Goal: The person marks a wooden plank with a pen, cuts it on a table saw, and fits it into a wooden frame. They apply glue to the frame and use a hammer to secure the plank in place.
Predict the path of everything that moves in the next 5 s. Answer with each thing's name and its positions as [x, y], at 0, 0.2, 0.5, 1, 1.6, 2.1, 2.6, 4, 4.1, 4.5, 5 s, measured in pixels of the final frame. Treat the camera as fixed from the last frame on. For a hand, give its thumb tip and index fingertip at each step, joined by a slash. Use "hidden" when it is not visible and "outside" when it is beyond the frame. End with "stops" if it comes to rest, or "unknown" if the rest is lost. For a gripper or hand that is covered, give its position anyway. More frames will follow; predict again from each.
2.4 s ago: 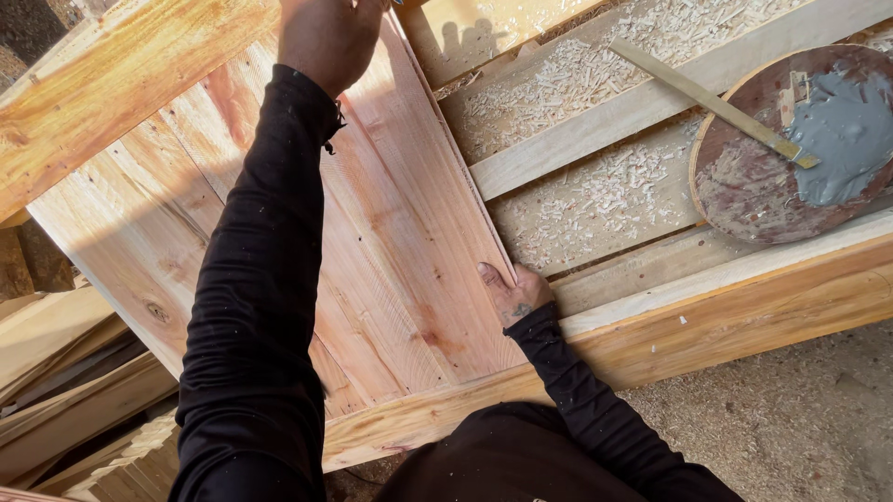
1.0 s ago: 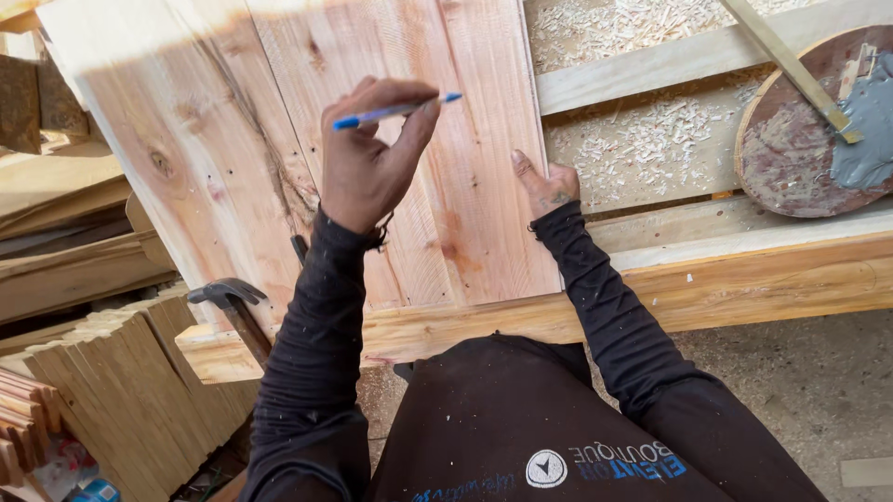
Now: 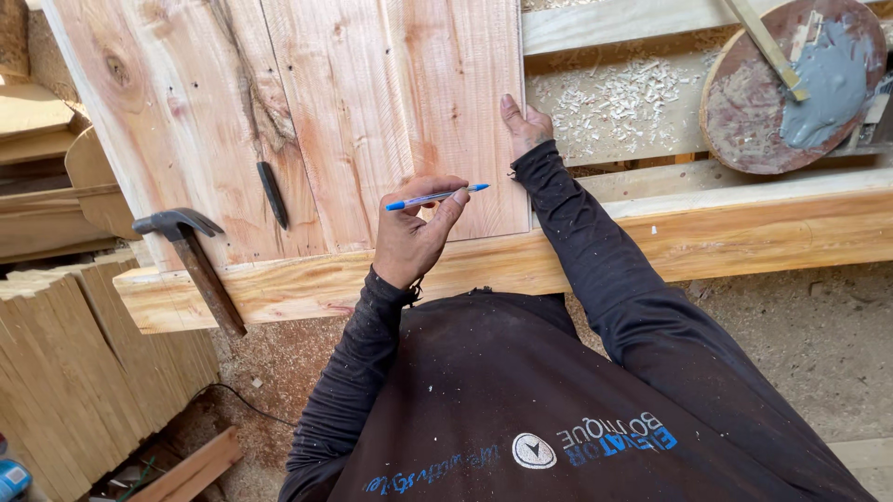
blue ballpoint pen: [437, 197] [470, 200] [533, 202] [523, 167] [212, 152] [211, 136] stops
pinkish grooved wooden plank: [460, 81] [452, 65] [453, 78] [450, 101] [347, 97] [308, 36] stops
thin wooden glue spreader stick: [762, 36] [762, 36] [762, 36] [762, 36] [762, 36] [762, 36] [762, 36] [687, 106] [725, 92] [737, 89] outside
left hand: [459, 198]/[459, 187] [497, 204]/[495, 198] [544, 220]/[537, 219] [533, 182]/[525, 180] [234, 170]/[212, 165] [205, 196]/[199, 195] [491, 136]/[497, 123] [678, 90]/[721, 89] [691, 107]/[729, 92] [722, 106]/[739, 69] outside
right hand: [504, 103]/[497, 106] [499, 111]/[491, 112] [498, 129]/[498, 127] [497, 125]/[505, 137] [400, 102]/[424, 122] [382, 180]/[390, 174] [642, 228]/[647, 230] [704, 201]/[744, 187] [703, 202]/[742, 189] [720, 205]/[751, 188] [792, 170]/[812, 155]

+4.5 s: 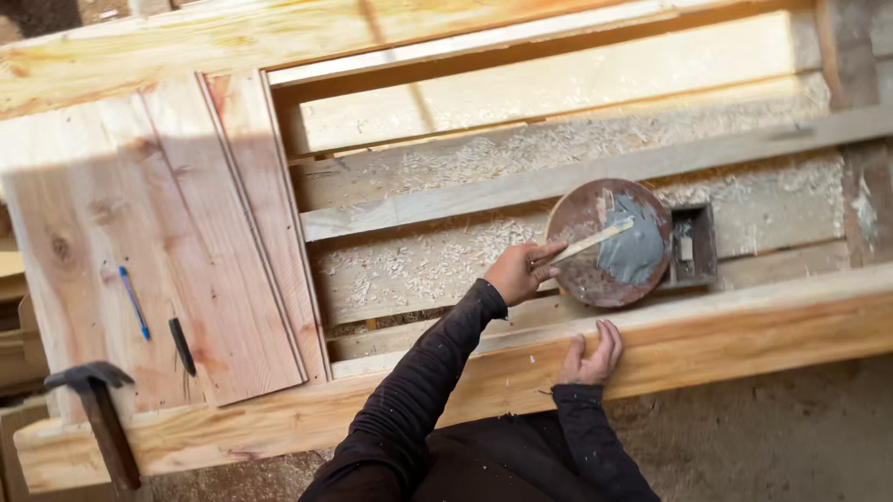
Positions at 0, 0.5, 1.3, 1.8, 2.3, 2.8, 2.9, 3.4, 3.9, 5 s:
thin wooden glue spreader stick: [565, 252] [339, 146] [334, 111] [347, 117] [329, 116] [374, 145] [375, 176] [338, 190] [301, 204] [330, 126]
left hand: [552, 268]/[559, 240] [339, 158]/[328, 141] [346, 115]/[321, 108] [352, 136]/[331, 118] [339, 139]/[326, 122] [367, 139]/[368, 133] [362, 146]/[372, 152] [360, 142]/[361, 149] [330, 151]/[329, 160] [322, 132]/[320, 117]
right hand: [585, 340]/[605, 325] [639, 307]/[651, 294] [644, 295]/[652, 283] [643, 302]/[650, 290] [638, 322]/[644, 310] [639, 322]/[644, 307] [638, 321]/[643, 306] [518, 234]/[515, 226] [437, 213]/[450, 200] [432, 209]/[446, 196]

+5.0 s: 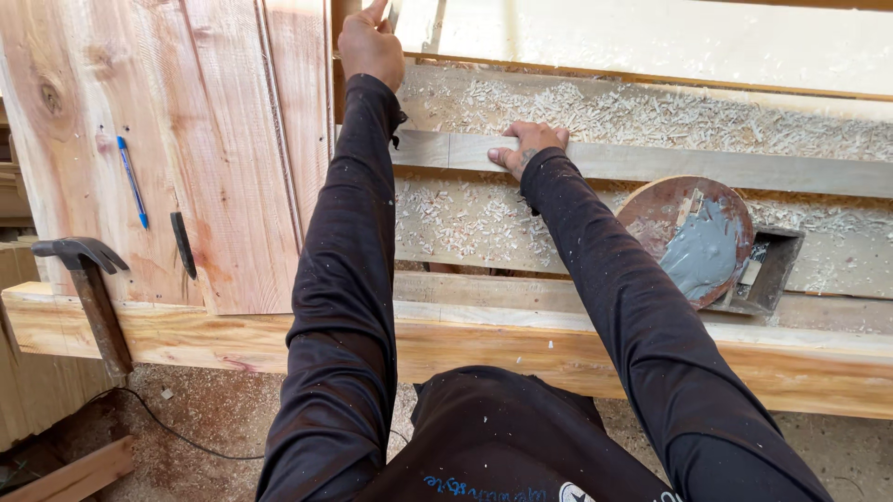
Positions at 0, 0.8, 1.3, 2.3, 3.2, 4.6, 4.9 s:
thin wooden glue spreader stick: [392, 17] [577, 232] [607, 288] [369, 211] [349, 194] [391, 217] [541, 272]
left hand: [382, 24]/[383, 1] [572, 240]/[591, 222] [593, 294]/[627, 290] [367, 213]/[355, 195] [359, 214]/[343, 181] [392, 231]/[397, 207] [554, 276]/[562, 254]
right hand: [487, 155]/[506, 141] [551, 295]/[554, 275] [636, 333]/[632, 300] [477, 172]/[466, 128] [478, 167]/[464, 131] [492, 176]/[479, 144] [588, 317]/[589, 289]

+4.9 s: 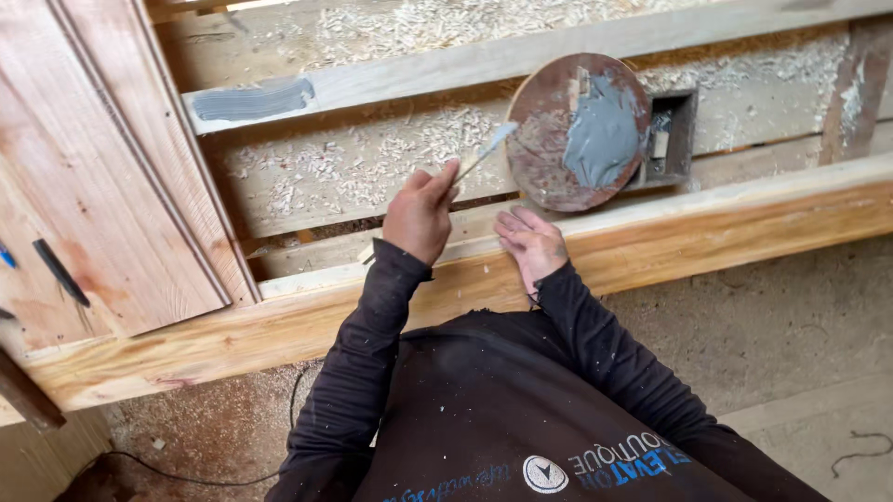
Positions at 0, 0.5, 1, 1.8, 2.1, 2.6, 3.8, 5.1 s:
thin wooden glue spreader stick: [441, 190] [518, 190] [495, 214] [276, 220] [291, 217] [289, 204] [332, 184] [285, 193]
left hand: [455, 190]/[456, 165] [525, 198]/[553, 187] [498, 221]/[498, 208] [299, 236]/[320, 237] [309, 231]/[327, 234] [303, 221]/[320, 232] [341, 213]/[352, 227] [284, 221]/[286, 229]
right hand: [512, 229]/[510, 202] [578, 240]/[569, 210] [541, 271]/[538, 237] [322, 334]/[390, 301] [328, 322]/[386, 296] [295, 323]/[359, 296] stops

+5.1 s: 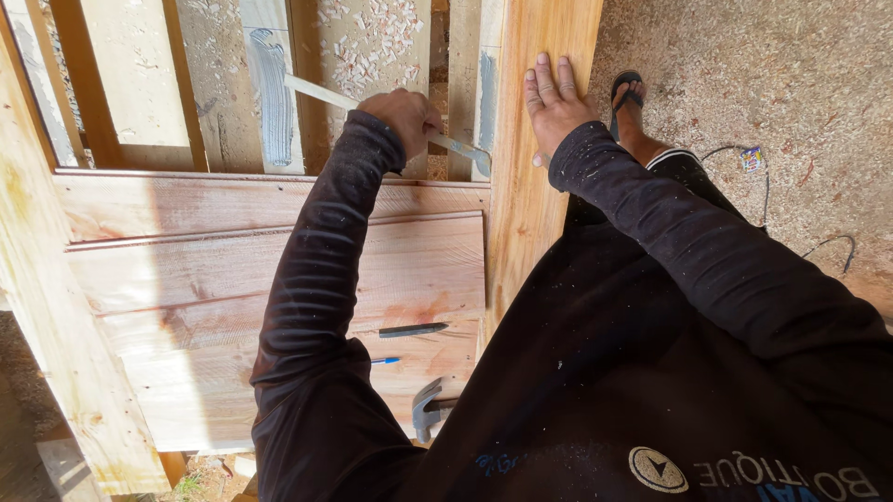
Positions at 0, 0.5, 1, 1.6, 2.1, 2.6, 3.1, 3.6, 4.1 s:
thin wooden glue spreader stick: [388, 120] [388, 145] [367, 100] outside outside outside [344, 248] [337, 427] [356, 415]
left hand: [418, 131]/[429, 136] [429, 161]/[439, 157] [403, 98]/[420, 88] outside outside outside [359, 232]/[344, 209] [347, 429]/[335, 403] [356, 421]/[355, 395]
right hand: [541, 164]/[532, 73] [540, 166]/[531, 75] [541, 165]/[533, 79] [512, 22]/outside outside outside [534, 191]/[520, 99] [533, 169]/[525, 78] [528, 168]/[548, 124]

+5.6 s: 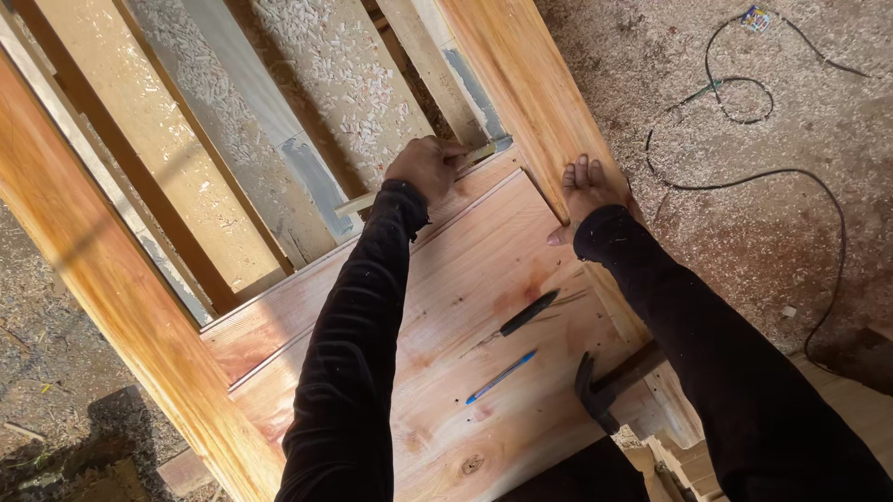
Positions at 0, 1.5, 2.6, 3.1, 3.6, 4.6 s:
thin wooden glue spreader stick: [423, 176] [374, 202] [358, 236] [331, 241] [309, 275] [282, 304]
left hand: [450, 161]/[466, 146] [404, 206]/[425, 180] [377, 229]/[391, 209] [357, 236]/[377, 214] [330, 265]/[342, 238] [316, 285]/[318, 264]
right hand: [550, 240]/[573, 163] [552, 242]/[573, 164] [560, 240]/[580, 160] stops

